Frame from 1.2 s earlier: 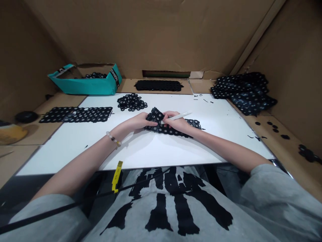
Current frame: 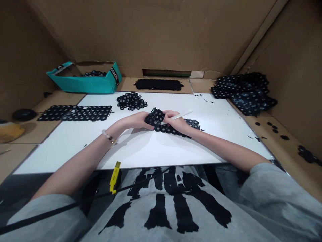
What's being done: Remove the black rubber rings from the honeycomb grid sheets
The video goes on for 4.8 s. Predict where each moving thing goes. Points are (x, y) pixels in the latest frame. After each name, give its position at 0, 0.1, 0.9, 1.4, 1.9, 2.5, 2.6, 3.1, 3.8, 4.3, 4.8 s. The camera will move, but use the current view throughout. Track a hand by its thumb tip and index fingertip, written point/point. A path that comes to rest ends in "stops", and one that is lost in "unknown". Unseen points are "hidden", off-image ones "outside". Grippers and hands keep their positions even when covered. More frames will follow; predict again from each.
black rubber honeycomb sheet: (168, 126) (165, 124) (164, 122) (166, 125) (168, 126) (165, 125) (165, 125) (162, 123) (162, 121) stops
white pen-shaped tool: (178, 116) (175, 120) (173, 122) (177, 115) (182, 112) (179, 117) (179, 117) (176, 120) (176, 122) (176, 121) (172, 123)
left hand: (155, 130)/(156, 122) (155, 129)/(156, 123) (155, 127)/(156, 123) (153, 126)/(154, 122) (160, 124)/(158, 120) (159, 125)/(159, 121) (159, 125)/(159, 121) (156, 130)/(161, 121) (156, 129)/(158, 122) (155, 127)/(156, 122) (156, 127)/(159, 121)
right hand: (164, 121)/(166, 124) (161, 123)/(163, 126) (159, 124)/(162, 126) (162, 119)/(164, 122) (165, 114)/(168, 118) (165, 120)/(167, 123) (164, 120)/(167, 123) (163, 120)/(165, 124) (161, 125)/(163, 128) (162, 123)/(164, 126) (159, 124)/(162, 127)

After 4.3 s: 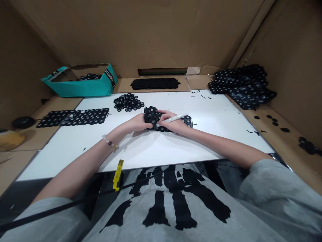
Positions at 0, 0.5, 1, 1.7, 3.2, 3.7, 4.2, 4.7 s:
black rubber honeycomb sheet: (160, 120) (158, 119) (161, 123) (160, 120) (157, 118) (157, 118) stops
white pen-shaped tool: (173, 119) (169, 121) (175, 111) (179, 111) (174, 118) (175, 116) (172, 120) (172, 119)
left hand: (153, 126)/(154, 122) (153, 126)/(157, 121) (153, 129)/(155, 123) (158, 123)/(157, 119) (155, 128)/(157, 121) stops
right hand: (159, 123)/(161, 125) (157, 124)/(159, 127) (160, 116)/(164, 118) (163, 116)/(166, 118) (160, 122)/(163, 125) (162, 121)/(166, 124) (159, 122)/(162, 125) (159, 121)/(162, 123)

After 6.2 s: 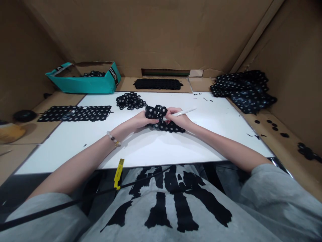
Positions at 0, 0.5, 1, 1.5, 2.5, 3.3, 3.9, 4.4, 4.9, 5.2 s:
white pen-shaped tool: (181, 113) (180, 114) (178, 116) (176, 118) (177, 117) (175, 119) (179, 113) (182, 112) (177, 118) (176, 117)
right hand: (166, 117)/(169, 119) (165, 117)/(168, 120) (165, 118)/(168, 121) (162, 121)/(165, 125) (162, 121)/(166, 124) (162, 122)/(165, 125) (163, 117)/(167, 120) (165, 115)/(169, 118) (164, 119)/(166, 123) (164, 118)/(166, 121)

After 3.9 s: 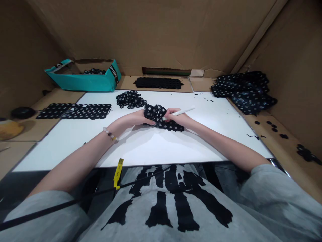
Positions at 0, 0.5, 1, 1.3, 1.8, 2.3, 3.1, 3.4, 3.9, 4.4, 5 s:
white pen-shaped tool: (180, 112) (183, 111) (178, 118) (177, 117) (178, 116) (175, 120) (183, 112) (181, 112) (181, 114) (178, 115) (179, 116)
left hand: (157, 125)/(158, 118) (161, 123)/(160, 118) (161, 123)/(160, 118) (159, 125)/(160, 119) (159, 126)/(159, 118) (159, 127)/(160, 119) (159, 123)/(160, 116) (162, 120)/(159, 112) (162, 120)/(160, 110) (161, 121)/(159, 115) (159, 126)/(158, 119)
right hand: (164, 117)/(167, 119) (166, 114)/(169, 117) (164, 119)/(167, 122) (165, 117)/(166, 121) (164, 119)/(168, 122) (162, 122)/(164, 125) (166, 114)/(169, 117) (166, 115)/(169, 117) (166, 115)/(169, 119) (165, 116)/(169, 119) (165, 120)/(167, 123)

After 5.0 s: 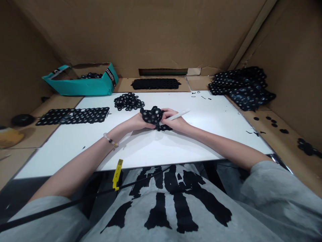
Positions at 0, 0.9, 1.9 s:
black rubber honeycomb sheet: (153, 116) (155, 117) (153, 108)
white pen-shaped tool: (176, 116) (180, 110) (181, 111)
left hand: (156, 128)/(156, 120) (155, 127)/(157, 119) (159, 116)/(157, 109)
right hand: (162, 121)/(164, 124) (164, 113)/(166, 116) (162, 113)/(167, 116)

